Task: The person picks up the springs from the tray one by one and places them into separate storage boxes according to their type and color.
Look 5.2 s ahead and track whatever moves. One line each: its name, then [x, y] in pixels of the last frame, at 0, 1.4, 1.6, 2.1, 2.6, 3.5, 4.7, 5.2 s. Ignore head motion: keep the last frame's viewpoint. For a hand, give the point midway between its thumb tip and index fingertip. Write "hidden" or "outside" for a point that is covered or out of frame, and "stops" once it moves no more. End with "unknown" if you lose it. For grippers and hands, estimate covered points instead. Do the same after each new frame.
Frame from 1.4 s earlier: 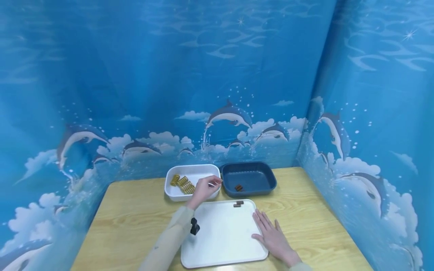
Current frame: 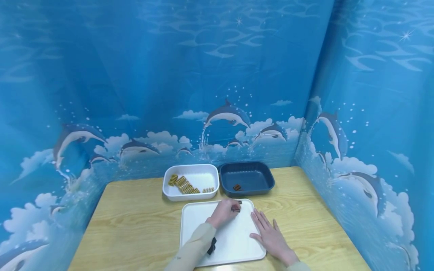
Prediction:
small brown spring: [236, 210] [233, 183] hidden hidden hidden [227, 176] [227, 176] hidden
small brown spring: [239, 202] [239, 202] [239, 202] [239, 202] [239, 202] [238, 201] [238, 202] [234, 183]
left hand: [239, 212] [237, 183] [238, 184] [238, 186] [237, 179] [242, 201] [241, 202] [238, 184]

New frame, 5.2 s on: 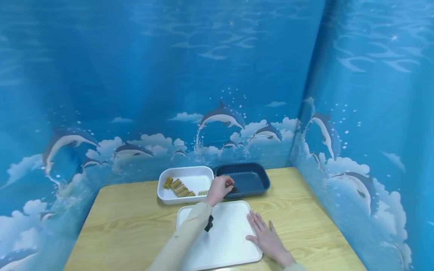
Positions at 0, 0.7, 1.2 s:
left hand: [233, 186] [229, 185] [227, 174]

